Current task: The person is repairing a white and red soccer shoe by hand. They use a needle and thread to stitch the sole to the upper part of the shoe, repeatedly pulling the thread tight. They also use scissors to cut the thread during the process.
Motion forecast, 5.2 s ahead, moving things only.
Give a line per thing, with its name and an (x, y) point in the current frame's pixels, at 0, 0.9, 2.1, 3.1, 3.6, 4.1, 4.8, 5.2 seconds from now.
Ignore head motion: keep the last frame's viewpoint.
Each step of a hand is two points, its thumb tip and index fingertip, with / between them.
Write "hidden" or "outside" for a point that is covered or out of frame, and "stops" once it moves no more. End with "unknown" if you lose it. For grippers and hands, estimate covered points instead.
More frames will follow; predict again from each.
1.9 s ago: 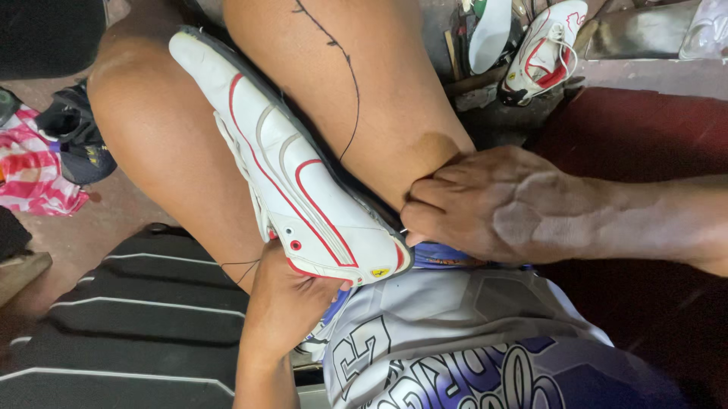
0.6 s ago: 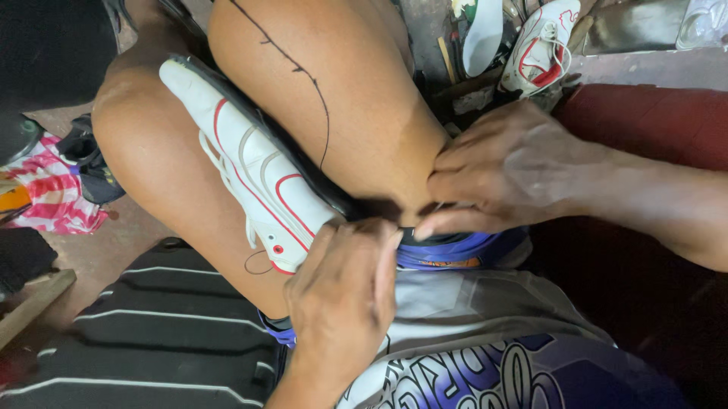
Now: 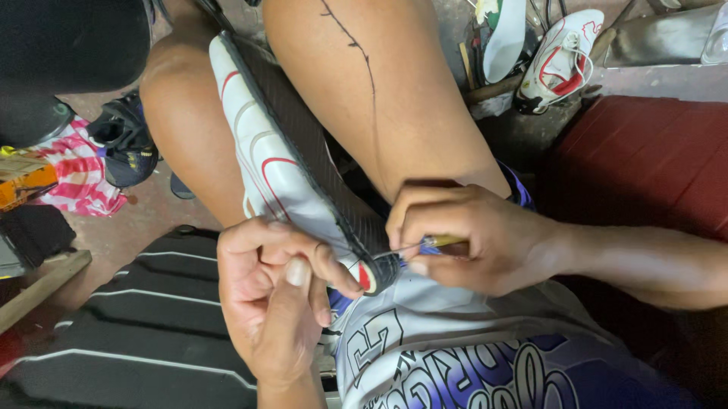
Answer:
white and red soccer shoe: (298, 170) (290, 162) (316, 172) (321, 169) (304, 172) (314, 166) (312, 172) (315, 179)
stitching awl needle: (427, 243) hidden (433, 222) (440, 215) (402, 231) (401, 205) (467, 179) (426, 194)
black thread: (369, 70) (414, 181) (436, 120) (438, 109) (421, 111) (430, 106) (426, 111) (379, 113)
left hand: (300, 262)/(286, 232) (429, 283)/(352, 189) (364, 253)/(364, 253) (369, 255)/(365, 246) (315, 273)/(308, 289) (357, 256)/(354, 243) (361, 263)/(361, 249) (373, 265)/(382, 249)
right hand: (419, 268)/(424, 260) (454, 125)/(455, 124) (405, 280)/(397, 194) (430, 267)/(415, 155) (401, 275)/(384, 195) (405, 261)/(391, 187) (452, 199)/(461, 192) (428, 218)/(444, 233)

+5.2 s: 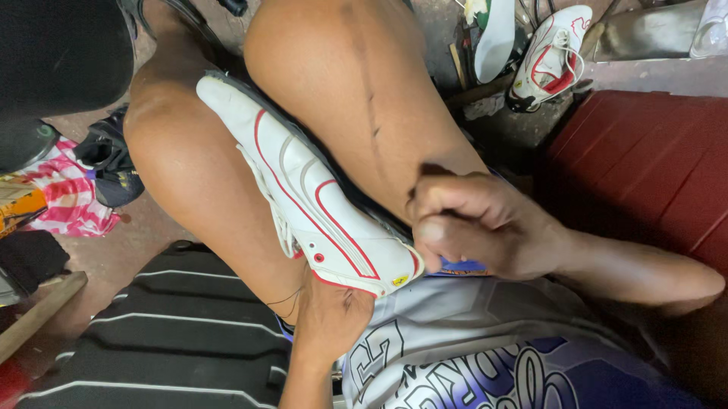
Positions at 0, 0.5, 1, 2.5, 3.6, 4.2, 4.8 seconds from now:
white and red soccer shoe: (309, 191) (312, 188) (283, 181) (326, 155) (303, 175) (312, 179) (309, 174)
stitching awl needle: (423, 204) (431, 212) hidden (362, 304) (404, 257) (411, 236) hidden
black thread: (373, 125) (365, 135) (469, 167) hidden hidden hidden hidden
left hand: (372, 275)/(379, 259) (380, 301)/(372, 264) (309, 303)/(289, 218) (332, 289)/(306, 197) (410, 291)/(390, 278) (420, 271)/(419, 256) (411, 268)/(414, 252)
right hand: (426, 229)/(442, 242) (407, 223)/(430, 229) (576, 78)/(529, 114) (416, 297)/(372, 295) (449, 258)/(408, 246) (447, 255)/(416, 236) (405, 249)/(417, 242)

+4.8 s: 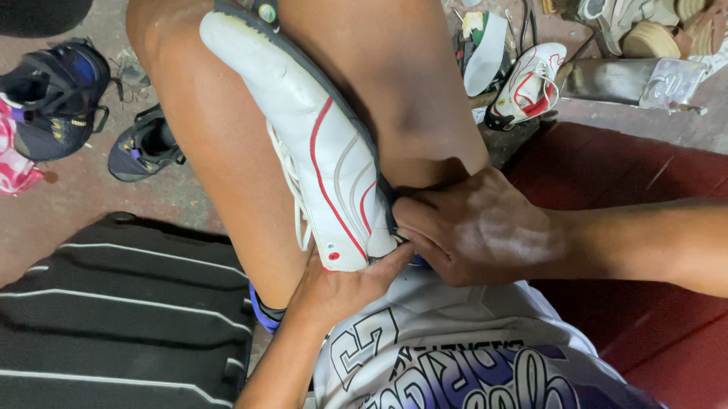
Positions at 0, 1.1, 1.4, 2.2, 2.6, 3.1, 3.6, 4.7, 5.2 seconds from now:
white and red soccer shoe: (313, 142) (406, 121) (366, 148) (344, 158) (336, 164) (331, 164) (328, 154) (331, 163) (315, 154)
stitching awl needle: hidden (515, 165) (493, 209) hidden hidden (480, 205) hidden (454, 253) (461, 248)
black thread: hidden hidden hidden hidden hidden hidden hidden (438, 236) (375, 260)
left hand: (402, 256)/(410, 240) (344, 325)/(349, 322) (372, 252)/(377, 248) (383, 262)/(389, 252) (375, 267)/(380, 266) (333, 290)/(311, 278) (412, 250)/(414, 239) (338, 268)/(328, 220) (437, 300)/(391, 198)
right hand: (411, 233)/(426, 226) (495, 191)/(484, 189) (466, 227)/(450, 223) (466, 244)/(457, 226) (453, 246)/(491, 203) (473, 233)/(511, 201) (468, 303)/(443, 244) (451, 285)/(452, 288) (424, 237)/(425, 230)

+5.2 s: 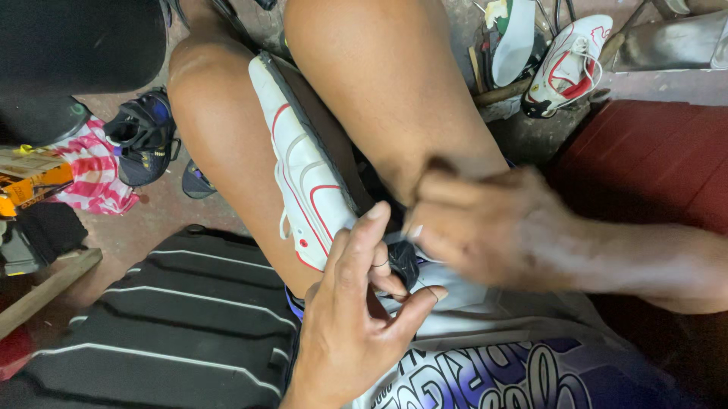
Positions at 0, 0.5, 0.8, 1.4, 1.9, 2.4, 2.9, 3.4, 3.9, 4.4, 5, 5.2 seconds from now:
white and red soccer shoe: (313, 170) (312, 165) (330, 181) (331, 172) (329, 169) (333, 180) (331, 171) (335, 170) (345, 169) (356, 164) (344, 165) (339, 167)
stitching awl needle: (454, 245) (460, 240) (465, 237) (437, 232) (430, 223) (418, 220) (431, 224) (437, 220) (454, 214) (462, 202) (449, 205) (450, 209)
black thread: (381, 261) (413, 131) (410, 128) (398, 125) (396, 116) (353, 94) (300, 285) (283, 257) (287, 255) (314, 251) (281, 259) (285, 262)
left hand: (435, 297)/(376, 203) (435, 285)/(345, 187) (331, 276)/(323, 265) (357, 268)/(333, 301) (334, 279)/(329, 265) (364, 270)/(362, 269) (209, 300)/(212, 309) (379, 261)/(379, 254) (193, 299)/(210, 326) (286, 266)/(274, 268) (384, 259)/(377, 237) (390, 260)/(384, 245)
right hand: (424, 237)/(426, 230) (464, 244)/(424, 206) (458, 254)/(417, 224) (407, 283)/(393, 206) (408, 282)/(387, 174) (427, 294)/(396, 175) (420, 273)/(411, 203) (429, 270)/(419, 201) (430, 265)/(426, 199) (440, 264)/(440, 199) (438, 260)/(438, 200) (433, 258)/(435, 205)

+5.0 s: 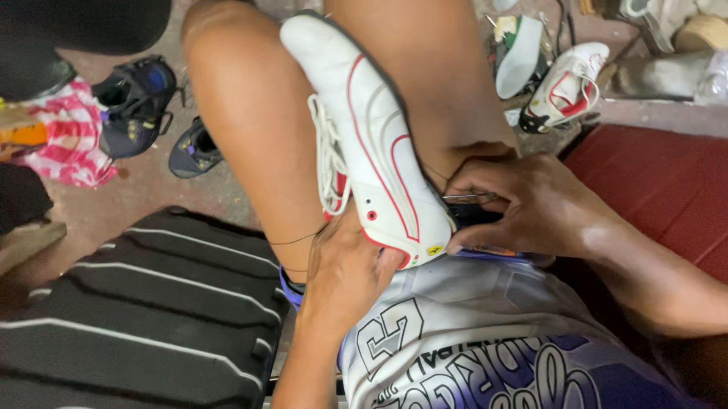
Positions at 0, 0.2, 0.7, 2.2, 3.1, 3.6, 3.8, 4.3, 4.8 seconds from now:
white and red soccer shoe: (366, 148) (360, 150) (352, 153) (361, 163) (340, 119) (349, 119) (358, 121) stops
stitching awl needle: (469, 197) (469, 201) (458, 206) (478, 183) (630, 64) (625, 54) (633, 45) (510, 152) (404, 243)
black thread: (290, 241) (288, 249) (279, 257) (286, 261) (506, 152) (511, 141) (515, 139) (287, 226) (287, 226)
left hand: (399, 247)/(394, 223) (404, 248)/(399, 233) (388, 244)/(391, 232) (443, 263)/(424, 239) (322, 264)/(311, 159) (322, 253)/(314, 147) (325, 259)/(315, 147) (320, 262)/(327, 141) (336, 264)/(328, 152)
right hand: (454, 251)/(457, 191) (449, 248)/(454, 196) (443, 257)/(443, 200) (456, 197)/(477, 214) (604, 80)/(589, 111) (601, 76)/(584, 110) (605, 70)/(589, 107) (562, 110)/(536, 97) (441, 246)/(414, 229)

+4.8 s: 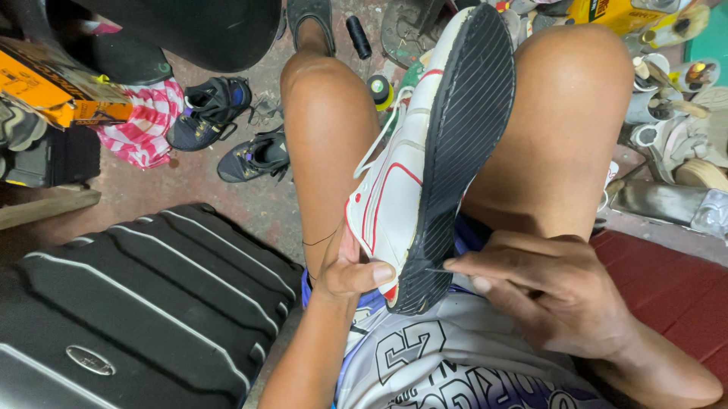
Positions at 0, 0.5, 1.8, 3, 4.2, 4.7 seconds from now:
white and red soccer shoe: (430, 161) (427, 160) (421, 161) (413, 217) (419, 209) (425, 218)
stitching awl needle: (446, 272) (438, 269) (432, 265) (467, 278) (458, 284) hidden
black thread: (318, 240) (318, 240) (318, 240) (318, 240) (318, 240) (326, 287)
left hand: (381, 274)/(392, 181) (387, 272)/(391, 177) (385, 270)/(385, 178) (450, 315)/(436, 299) (462, 312)/(444, 291) (282, 287)/(274, 299)
right hand: (478, 282)/(459, 260) (478, 284)/(448, 258) (469, 281)/(444, 256) (493, 287)/(467, 272) (468, 283)/(479, 280) (486, 287)/(476, 279)

